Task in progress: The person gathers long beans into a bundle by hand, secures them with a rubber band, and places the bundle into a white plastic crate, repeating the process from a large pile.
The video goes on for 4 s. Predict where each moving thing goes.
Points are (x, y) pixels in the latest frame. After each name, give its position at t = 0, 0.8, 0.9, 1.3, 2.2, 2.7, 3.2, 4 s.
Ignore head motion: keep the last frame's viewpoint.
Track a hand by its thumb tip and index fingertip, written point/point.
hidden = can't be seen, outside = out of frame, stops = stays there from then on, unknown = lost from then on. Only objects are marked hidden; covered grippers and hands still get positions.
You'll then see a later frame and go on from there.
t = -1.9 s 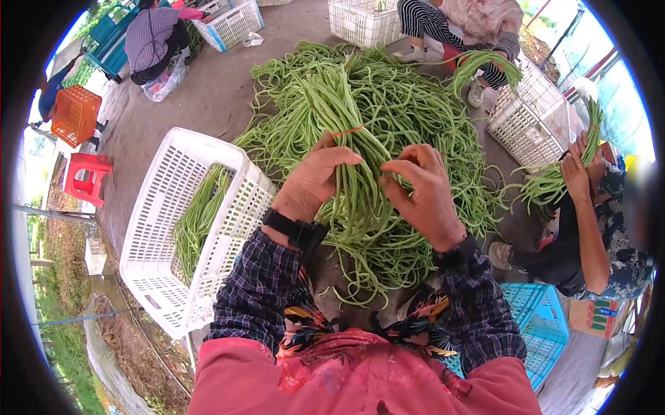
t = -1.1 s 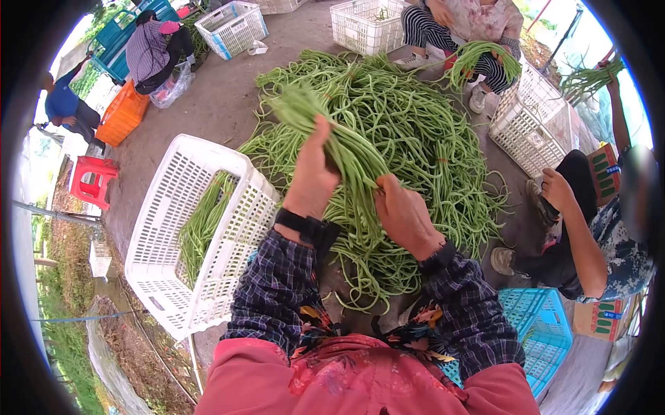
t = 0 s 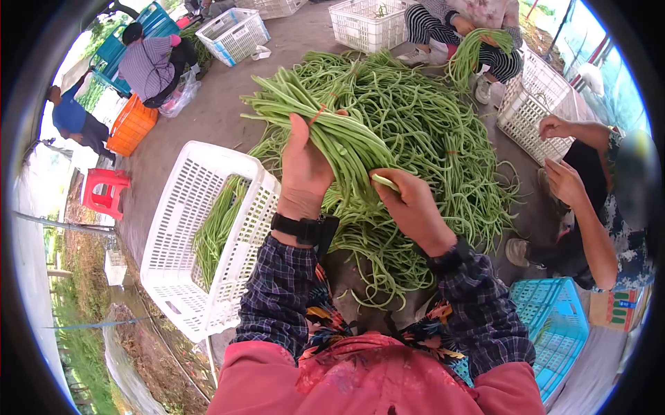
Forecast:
bundle of long beans with red rubber band: (341, 145) (359, 145) (359, 146) (346, 151) (276, 153) (340, 155) (377, 176) (377, 174)
loose pale green long bean: (387, 184) (404, 184) (403, 193) (460, 192) (542, 193) (472, 150) (426, 150) (441, 153)
left hand: (289, 115)/(327, 108) (328, 116)/(361, 107) (337, 119)/(364, 111) (311, 112)/(333, 123) (244, 128)/(259, 127) (342, 138)/(339, 123) (394, 177)/(385, 154) (382, 154)/(373, 141)
right hand: (379, 185)/(376, 178) (396, 161)/(384, 169) (391, 165)/(378, 176) (372, 189)/(377, 189) (570, 173)/(564, 162) (453, 142)/(445, 132) (394, 148)/(395, 134) (415, 137)/(417, 139)

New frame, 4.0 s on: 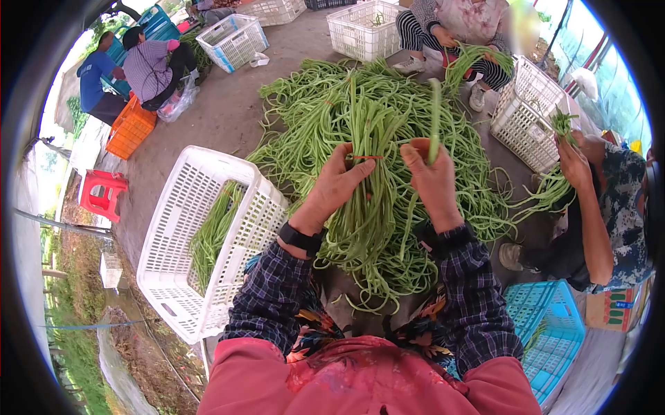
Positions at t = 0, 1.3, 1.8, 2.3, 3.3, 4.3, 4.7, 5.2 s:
bundle of long beans with red rubber band: (370, 182) (383, 199) (369, 171) (377, 176) (369, 195) (407, 194) (408, 202) (372, 194)
loose pale green long bean: (431, 161) (453, 145) (480, 171) (608, 296) hidden hidden hidden hidden
left hand: (374, 162)/(366, 150) (388, 187)/(387, 173) (362, 158)/(363, 144) (359, 140)/(365, 128) (362, 171)/(375, 144) (424, 224)/(409, 164) (413, 227)/(407, 188) (384, 205)/(392, 184)
right hand: (406, 146)/(408, 147) (441, 138)/(441, 141) (505, 147)/(499, 139) unknown

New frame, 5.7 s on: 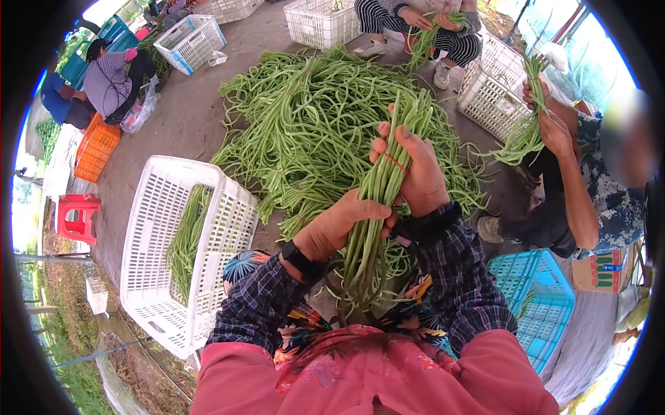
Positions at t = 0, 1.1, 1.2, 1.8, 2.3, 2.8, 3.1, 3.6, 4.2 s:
bundle of long beans with red rubber band: (378, 192) (352, 198) (349, 192) (386, 189) (394, 181) (398, 191) (392, 191) (388, 188) (391, 182)
left hand: (386, 207)/(399, 198) (359, 223)/(374, 211) (368, 218)/(370, 190) (380, 214)/(368, 190) (377, 204)/(377, 169) (396, 208)/(383, 178) (375, 193)/(374, 183) (374, 194)/(379, 182) (397, 204)/(382, 187)
right hand: (403, 128)/(387, 117) (410, 151)/(374, 131) (369, 180)/(354, 158) (411, 136)/(402, 135) (411, 148)/(407, 143) (449, 138)/(406, 127) (441, 133)/(394, 123) (434, 134)/(391, 125) (431, 135)/(387, 126)

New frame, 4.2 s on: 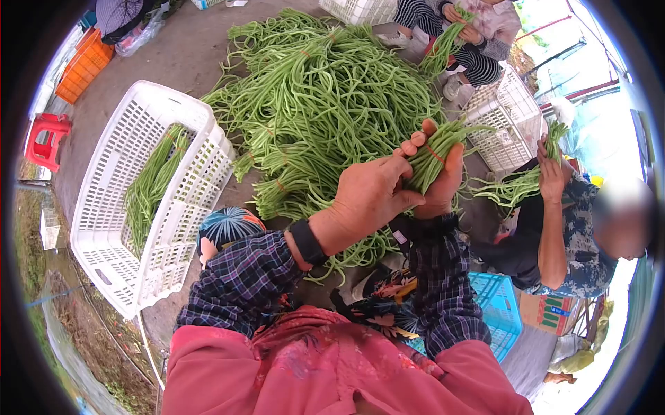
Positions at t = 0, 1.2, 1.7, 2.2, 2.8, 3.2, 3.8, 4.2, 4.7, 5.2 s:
bundle of long beans with red rubber band: (416, 176) (431, 178) (437, 187) (442, 195) (468, 201) (431, 203) (411, 194) (413, 210) (393, 179) (409, 181)
left hand: (415, 200)/(406, 179) (412, 193)/(412, 184) (403, 199)/(401, 190) (410, 172)/(414, 145) (356, 124)/(355, 122) (414, 222)/(411, 148) (407, 225)/(417, 183) (411, 240)/(424, 211) (400, 199)/(403, 173) (396, 209)/(408, 150)
right hand: (467, 146)/(428, 122) (492, 148)/(466, 126) (506, 156)/(486, 135) (532, 175)/(509, 141) (558, 204)/(547, 173) (464, 182)/(463, 149) (463, 182)/(462, 119) (460, 167)/(460, 145) (469, 168)/(444, 136) (430, 157)/(433, 146)

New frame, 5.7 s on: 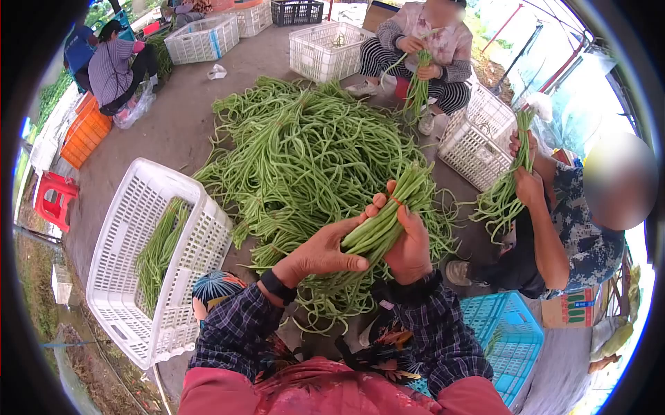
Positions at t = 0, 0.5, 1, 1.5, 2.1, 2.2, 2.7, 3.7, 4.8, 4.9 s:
bundle of long beans with red rubber band: (372, 234) (355, 229) (359, 232) (370, 236) (361, 231) (359, 230) (359, 224) (366, 228) (362, 246) (367, 241)
left hand: (372, 265)/(372, 222) (368, 258)/(368, 240) (362, 260)/(359, 235) (366, 262)/(365, 238) (353, 256)/(352, 232) (353, 253)/(354, 228) (375, 246)/(361, 213) (380, 254)/(357, 207) (381, 262)/(364, 208) (385, 254)/(371, 212)
right hand: (403, 204)/(389, 184) (393, 199)/(407, 175) (386, 208)/(389, 192) (389, 224)/(399, 195) (381, 224)/(396, 205) (381, 226)/(395, 196) (378, 218)/(383, 201) (386, 197)/(392, 188) (366, 231)/(373, 198) (372, 231)/(380, 197)

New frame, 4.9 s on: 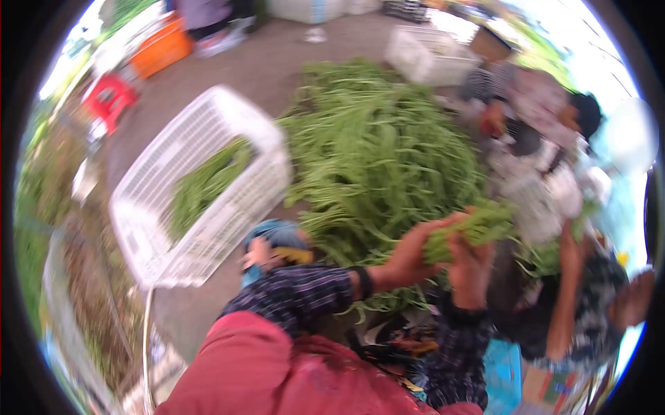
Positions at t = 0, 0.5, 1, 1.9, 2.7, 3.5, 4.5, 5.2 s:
bundle of long beans with red rubber band: (445, 244) (455, 254) (446, 231) (67, 243) (163, 164) (212, 148) (212, 148) hidden
left hand: (448, 263)/(452, 220) (442, 271)/(443, 231) (444, 273)/(447, 249) (85, 221)/(83, 221) (151, 180)/(144, 167) (212, 151)/(207, 142) unknown
right hand: (454, 237)/(468, 211) (493, 251)/(498, 221) (512, 273)/(525, 222) (455, 233)/(454, 226) (454, 239)/(452, 235) (450, 217)/(448, 215) (487, 242)/(486, 233) (489, 245)/(488, 233)

